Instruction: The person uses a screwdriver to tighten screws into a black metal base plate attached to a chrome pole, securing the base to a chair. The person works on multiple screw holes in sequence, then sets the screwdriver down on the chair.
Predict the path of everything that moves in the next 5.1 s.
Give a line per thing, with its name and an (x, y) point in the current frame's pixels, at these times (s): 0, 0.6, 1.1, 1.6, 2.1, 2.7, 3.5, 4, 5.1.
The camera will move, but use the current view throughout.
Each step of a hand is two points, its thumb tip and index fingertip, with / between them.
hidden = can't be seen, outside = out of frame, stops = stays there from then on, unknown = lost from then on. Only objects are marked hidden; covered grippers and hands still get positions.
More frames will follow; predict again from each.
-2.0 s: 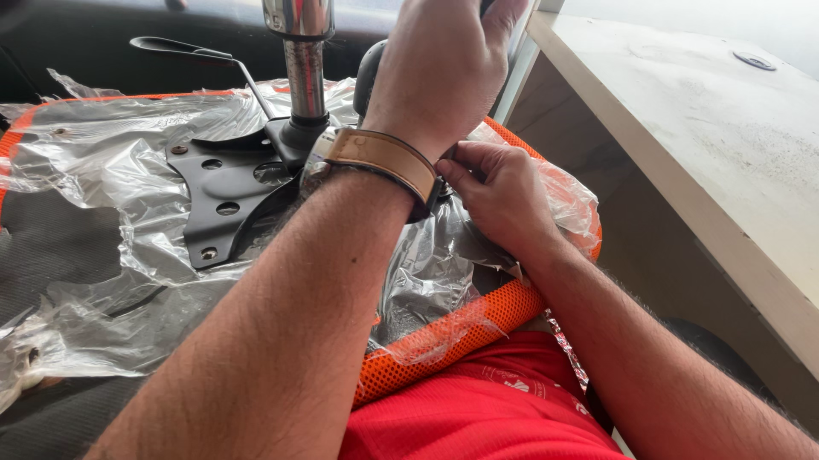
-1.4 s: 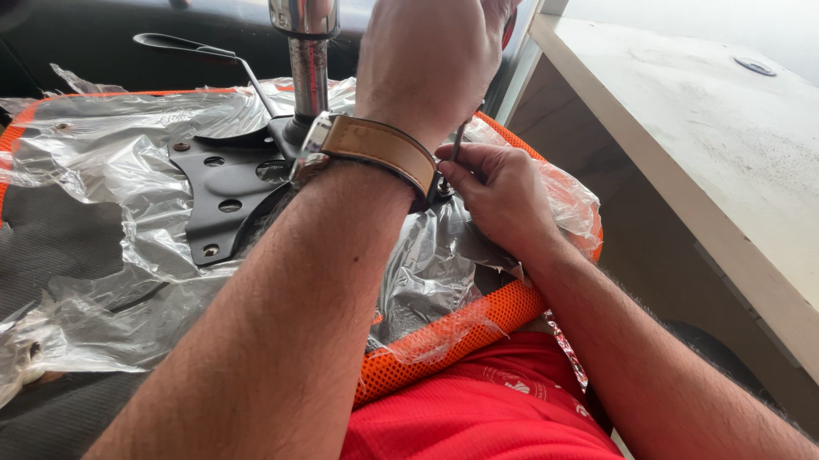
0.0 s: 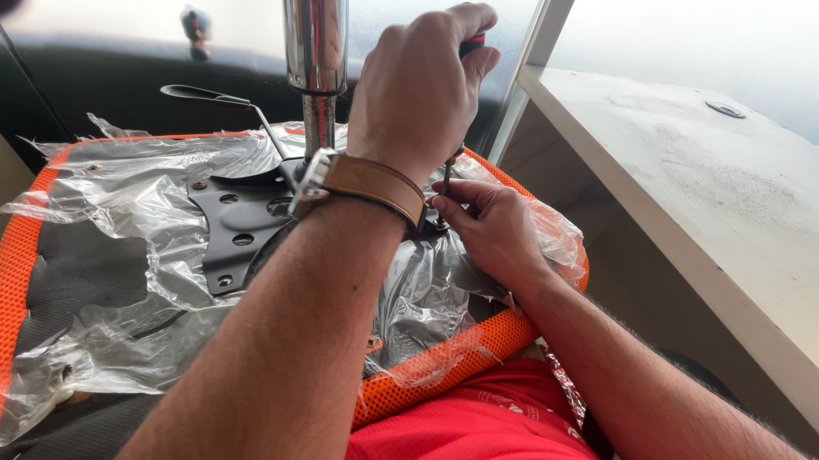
red and black screwdriver: (461, 125) (472, 125) (453, 126) (437, 125) (462, 124) (439, 125) (440, 126) (444, 125) (461, 125)
left hand: (498, 46)/(487, 12) (508, 55)/outside (477, 40)/outside (477, 49)/(439, 29) (513, 64)/(473, 51) (477, 45)/(442, 37) (473, 44)/(449, 35) (474, 61)/(458, 30) (491, 36)/(496, 2)

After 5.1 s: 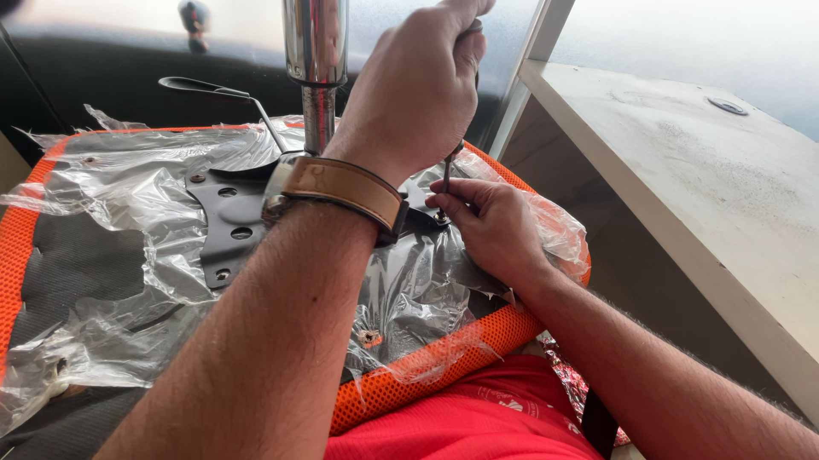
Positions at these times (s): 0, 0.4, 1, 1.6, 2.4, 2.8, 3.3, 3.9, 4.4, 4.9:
red and black screwdriver: (461, 118) (445, 117) (424, 121) (434, 121) (449, 119) (449, 123) (439, 120) (465, 124) (453, 120) (445, 120)
left hand: (492, 25)/outside (484, 26)/(458, 9) (466, 50)/(414, 21) (471, 60)/outside (472, 41)/outside (488, 47)/(468, 11) (459, 42)/(451, 8) (506, 29)/outside (499, 41)/outside (505, 57)/(465, 16)

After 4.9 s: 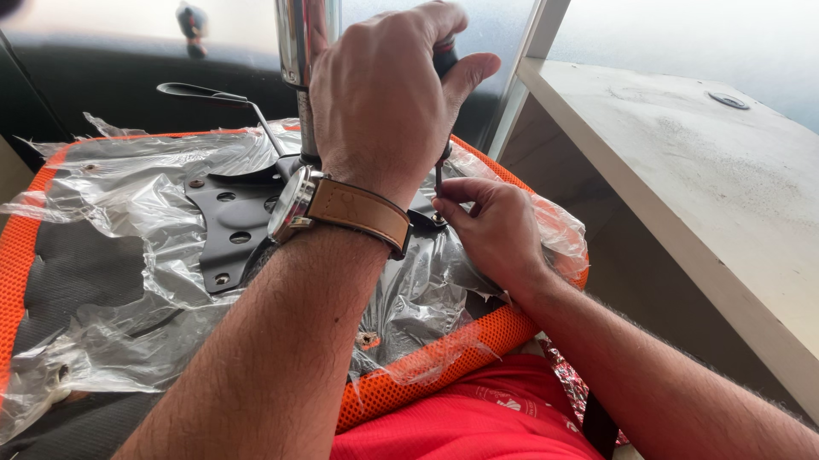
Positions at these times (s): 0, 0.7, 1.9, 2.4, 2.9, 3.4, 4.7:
left hand: (500, 57)/(460, 17) (474, 44)/(442, 37) (496, 57)/(444, 56) (482, 58)/(447, 43) (451, 73)/(433, 45) (460, 64)/(417, 59) (466, 93)/(450, 45)

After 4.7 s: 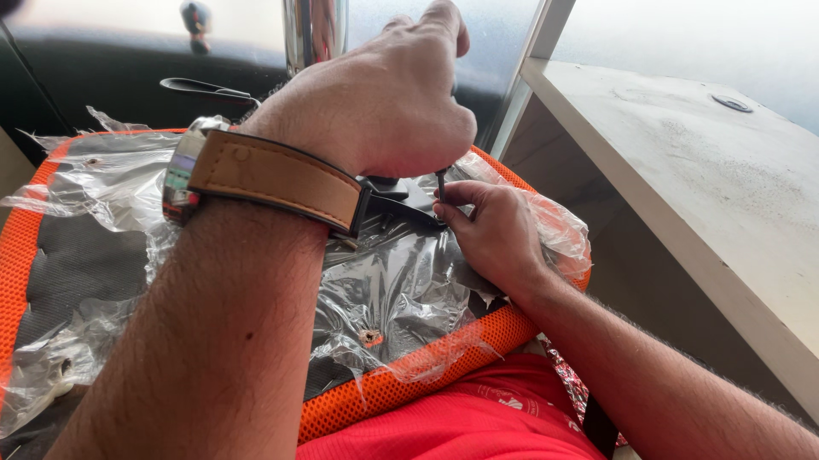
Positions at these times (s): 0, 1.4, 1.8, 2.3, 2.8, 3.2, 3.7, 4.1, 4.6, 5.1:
red and black screwdriver: (444, 123) (469, 135) (443, 128) (427, 127) (423, 128) (428, 128) (432, 128) (473, 112) (481, 107) (454, 109)
left hand: (468, 94)/(453, 45) (497, 111)/(486, 111) (492, 35)/(479, 44) (470, 21)/(461, 33) (461, 26)/(444, 44) (468, 28)/(448, 43) (484, 26)/(469, 33) (545, 68)/(496, 59) (494, 76)/(472, 73) (477, 66)/(463, 50)
right hand: (439, 209)/(441, 193) (439, 216)/(441, 203) (439, 213)/(442, 201) (438, 218)/(438, 198) (438, 219)/(443, 192) (443, 219)/(440, 194) (446, 220)/(435, 192) (441, 197)/(441, 192) stops

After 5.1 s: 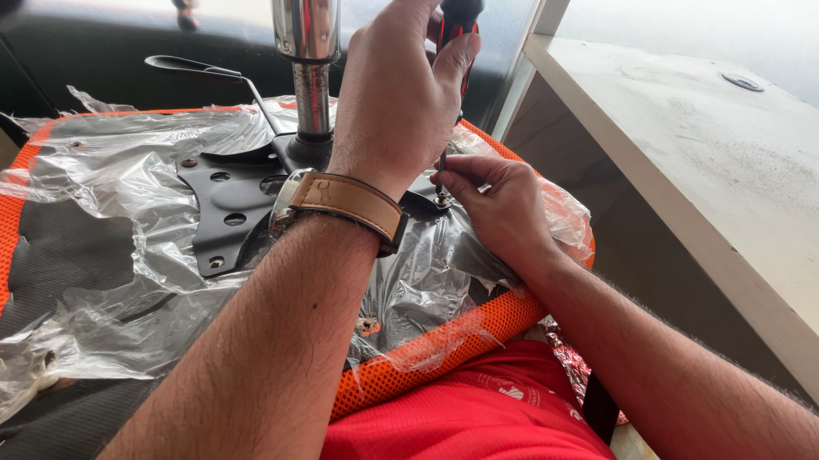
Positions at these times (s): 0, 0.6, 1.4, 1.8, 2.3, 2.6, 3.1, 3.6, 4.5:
red and black screwdriver: (454, 84) (455, 83) (457, 85) (460, 85) (467, 83) (466, 85) (472, 89) (470, 88) (462, 84)
left hand: (481, 35)/(465, 17) (477, 39)/(465, 6) (476, 39)/(461, 33) (474, 41)/(463, 31) (501, 25)/(477, 33) (518, 13)/(479, 13) (535, 26)/(485, 28) (539, 14)/(489, 39) (484, 8)/outside
right hand: (442, 178)/(440, 163) (448, 173)/(444, 161) (454, 168)/(451, 157) (450, 180)/(445, 165) (455, 167)/(443, 158) (452, 170)/(445, 157) (452, 173)/(443, 162) (447, 175)/(443, 161) (437, 177)/(434, 170)

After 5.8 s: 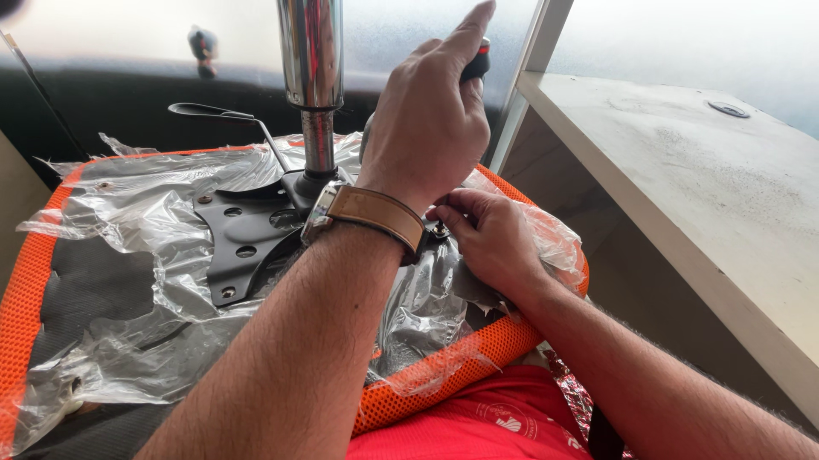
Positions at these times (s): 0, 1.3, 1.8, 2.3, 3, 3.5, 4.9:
red and black screwdriver: (462, 125) (446, 130) (444, 129) (437, 134) (453, 122) (454, 125) (459, 126)
left hand: (477, 75)/outside (477, 88)/(460, 33) (468, 82)/(457, 22) (467, 83)/(438, 3) (479, 77)/(467, 14) (487, 85)/(464, 34) (497, 95)/(464, 33)

